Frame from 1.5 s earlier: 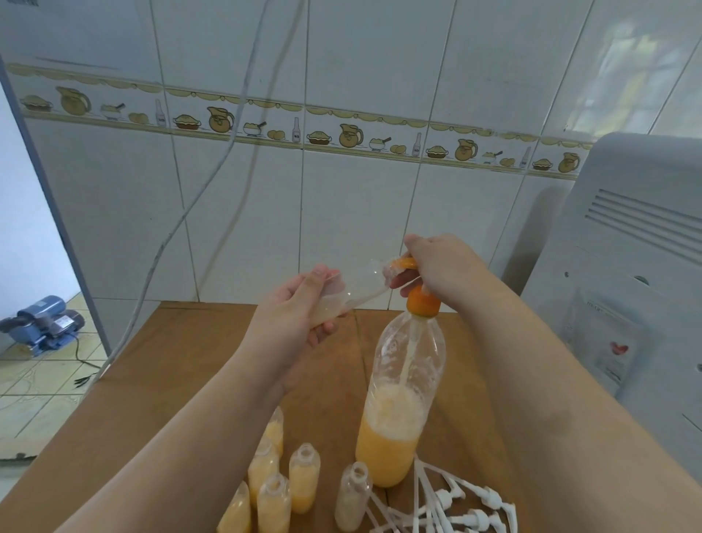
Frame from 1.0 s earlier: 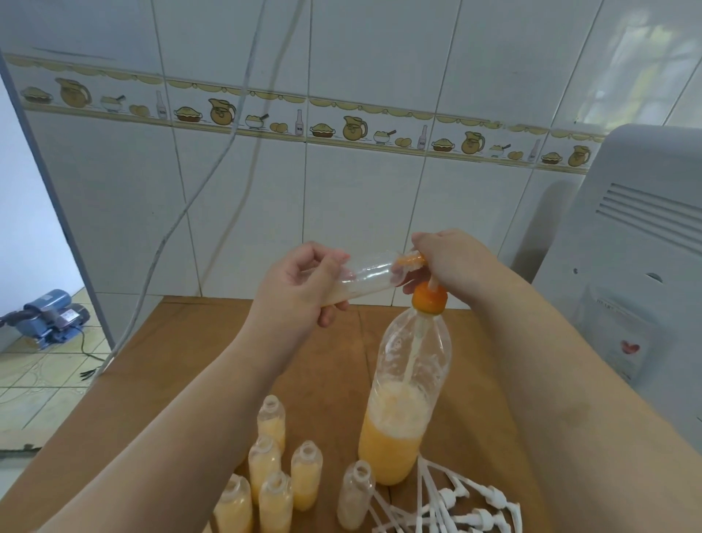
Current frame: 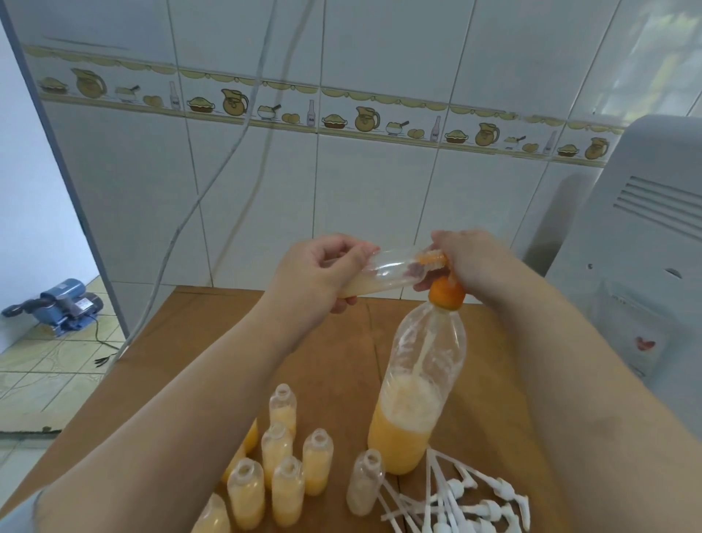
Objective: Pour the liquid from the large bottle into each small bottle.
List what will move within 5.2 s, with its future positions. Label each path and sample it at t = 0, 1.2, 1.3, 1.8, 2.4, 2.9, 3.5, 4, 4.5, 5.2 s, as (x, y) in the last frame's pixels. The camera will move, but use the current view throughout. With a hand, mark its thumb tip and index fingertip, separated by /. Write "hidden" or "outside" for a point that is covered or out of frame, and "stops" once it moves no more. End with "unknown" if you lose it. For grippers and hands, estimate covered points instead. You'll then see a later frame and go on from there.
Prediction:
small clear plastic bottle: (380, 273) (384, 276) (383, 276) (383, 285) (379, 290) (380, 290) (388, 282) (384, 280) (382, 284) (378, 292)
left hand: (370, 243)/(381, 253) (370, 243)/(385, 255) (373, 243)/(388, 255) (370, 254)/(387, 264) (371, 258)/(387, 270) (370, 258)/(389, 272) (370, 249)/(391, 260) (368, 245)/(388, 259) (363, 249)/(383, 262) (364, 257)/(384, 269)
right hand: (431, 237)/(421, 257) (434, 221)/(409, 254) (441, 224)/(414, 254) (440, 232)/(411, 263) (433, 234)/(404, 260) (439, 233)/(407, 258) (441, 225)/(412, 249) (440, 223)/(413, 249) (441, 224)/(410, 248) (439, 233)/(407, 258)

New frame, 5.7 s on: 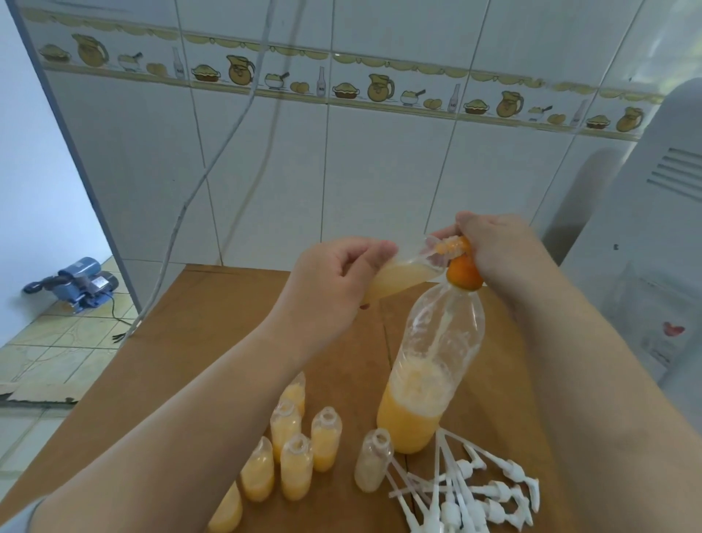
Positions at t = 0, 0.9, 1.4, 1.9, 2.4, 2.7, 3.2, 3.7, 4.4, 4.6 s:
small clear plastic bottle: (396, 270) (346, 341) (345, 408) (339, 403) stops
small clear plastic bottle: (373, 460) (373, 460) (373, 460) (384, 457) (377, 456) (366, 469) (323, 422) (375, 276) (381, 274) (384, 260)
left hand: (399, 244)/(408, 254) (370, 351)/(351, 317) (355, 395)/(350, 369) (409, 448)/(388, 380) (394, 460)/(383, 445) (399, 479)/(375, 464) (355, 455)/(348, 396) (359, 267)/(360, 261) (356, 259)/(372, 266) (371, 244)/(376, 239)
right hand: (468, 210)/(430, 238) (475, 195)/(437, 208) (477, 193)/(438, 208) (477, 191)/(439, 207) (475, 192)/(436, 210) (474, 194)/(436, 212) (469, 193)/(432, 213) (440, 195)/(430, 237) (444, 201)/(430, 232) (439, 203)/(432, 223)

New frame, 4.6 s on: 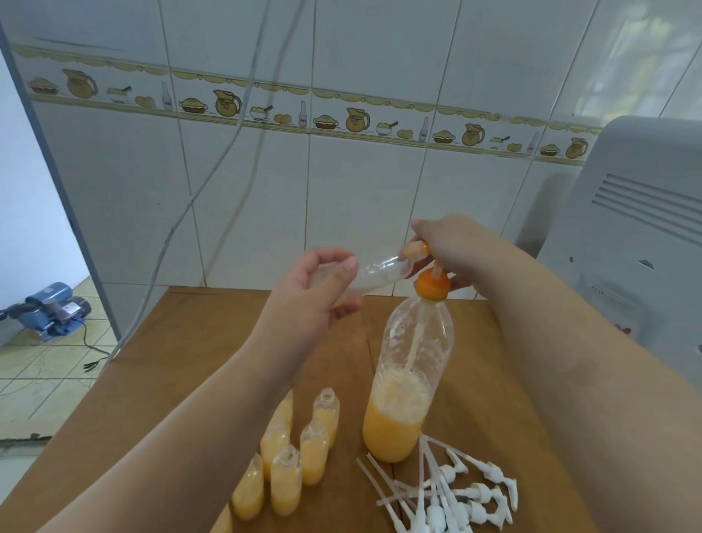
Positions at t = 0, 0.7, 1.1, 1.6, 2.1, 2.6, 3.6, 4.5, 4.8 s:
small clear plastic bottle: (364, 276) (370, 261) (370, 261) (375, 261) (374, 256) (381, 256) (380, 258) (380, 259) (376, 269)
left hand: (353, 262)/(357, 258) (380, 256)/(375, 234) (384, 258)/(377, 238) (392, 268)/(381, 231) (390, 265)/(376, 229) (395, 266)/(379, 226) (397, 268)/(379, 226) (396, 272)/(380, 227) (395, 284)/(377, 240)
right hand: (412, 224)/(407, 242) (412, 233)/(405, 261) (413, 232)/(407, 251) (418, 229)/(406, 254) (416, 228)/(405, 252) (421, 224)/(412, 245) (422, 226)/(412, 244) (427, 223)/(417, 244) (423, 237)/(410, 254)

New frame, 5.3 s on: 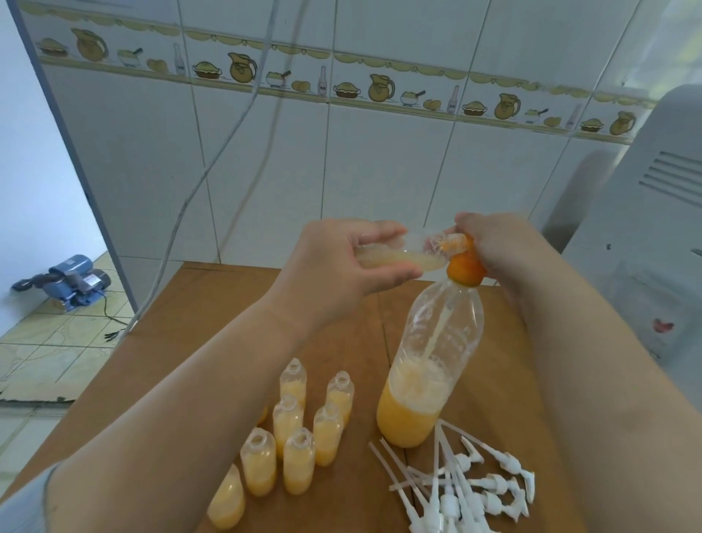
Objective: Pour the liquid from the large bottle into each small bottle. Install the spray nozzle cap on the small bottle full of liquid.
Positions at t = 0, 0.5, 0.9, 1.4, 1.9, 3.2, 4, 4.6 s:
small clear plastic bottle: (403, 252) (404, 252) (400, 257) (406, 254) (405, 253) (369, 308) (377, 437) (362, 455)
left hand: (428, 270)/(408, 219) (425, 268)/(406, 216) (424, 271)/(403, 223) (429, 269)/(408, 218) (427, 267)/(408, 216) (396, 322)/(378, 288) (392, 438)/(379, 385) outside/(193, 492)
right hand: (452, 214)/(440, 235) (450, 208)/(433, 233) (452, 209)/(422, 240) (456, 210)/(430, 235) (450, 209)/(429, 235) (537, 181)/(500, 205) outside (427, 489)/(397, 473)

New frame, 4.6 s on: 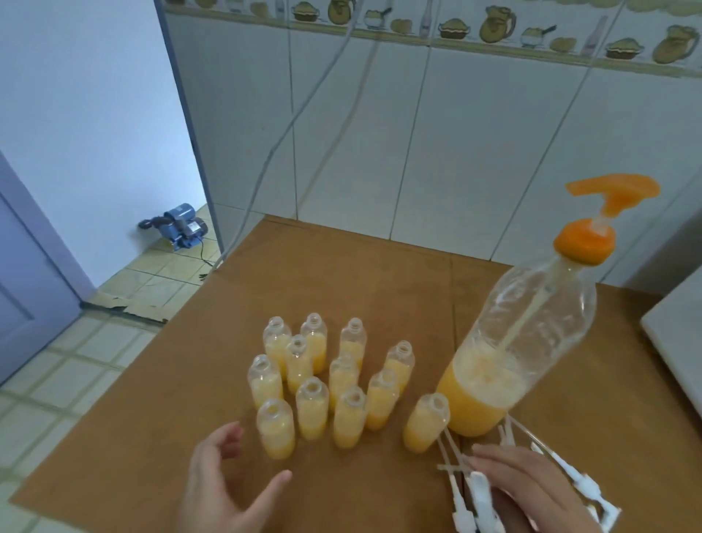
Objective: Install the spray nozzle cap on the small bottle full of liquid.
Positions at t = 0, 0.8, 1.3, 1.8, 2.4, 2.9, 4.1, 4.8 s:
small clear plastic bottle: (275, 429) (254, 427) (271, 365) (307, 342) (322, 335) (329, 334) (275, 422) (275, 422)
small clear plastic bottle: (265, 381) (265, 381) (265, 381) hidden hidden hidden (264, 382) (265, 350)
white pump nozzle cap with tube: (483, 500) (354, 355) (323, 297) (347, 266) (367, 261) (383, 267) (278, 405) (278, 405)
left hand: (291, 485)/(250, 419) (278, 441)/(283, 407) (276, 425)/(300, 327) (309, 374)/(346, 320) (335, 355)/(362, 310) (339, 347)/(371, 316) (281, 414)/(281, 391) unknown
right hand: (489, 486)/(454, 458) (341, 389)/(387, 347) (306, 310)/(338, 315) (370, 267)/(355, 265) (377, 256)/(372, 258) (383, 278)/(382, 257) (278, 439)/(304, 381) unknown

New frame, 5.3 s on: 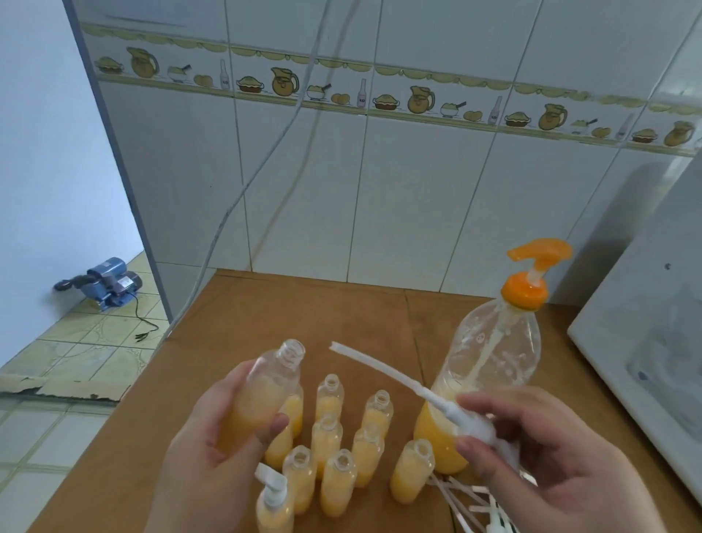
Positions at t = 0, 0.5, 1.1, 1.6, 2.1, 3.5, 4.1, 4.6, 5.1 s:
small clear plastic bottle: (259, 400) (272, 405) (309, 420) (324, 441) (315, 444) (393, 512) (364, 523) stops
small clear plastic bottle: (248, 414) (248, 414) (248, 414) (248, 414) (248, 414) (248, 414) (248, 414) (250, 420) (195, 394)
white pump nozzle cap with tube: (475, 426) (463, 386) (366, 353) (393, 370) (375, 374) (414, 477) (373, 497) stops
white pump nozzle cap with tube: hidden hidden hidden hidden hidden hidden hidden (496, 530) (514, 511)
left hand: (291, 421)/(270, 369) (313, 437)/(290, 365) (354, 525)/(330, 383) (363, 527)/(341, 384) (367, 530)/(339, 392) (204, 476)/(211, 437) (252, 481)/(247, 433) (263, 449)/(260, 413) (226, 405)/(211, 383)
right hand: (459, 459)/(448, 400) (440, 397)/(417, 361) (366, 351)/(365, 296) (382, 408)/(375, 336) (375, 414)/(361, 367) (397, 504)/(394, 471) outside/(393, 473) outside outside/(498, 526)

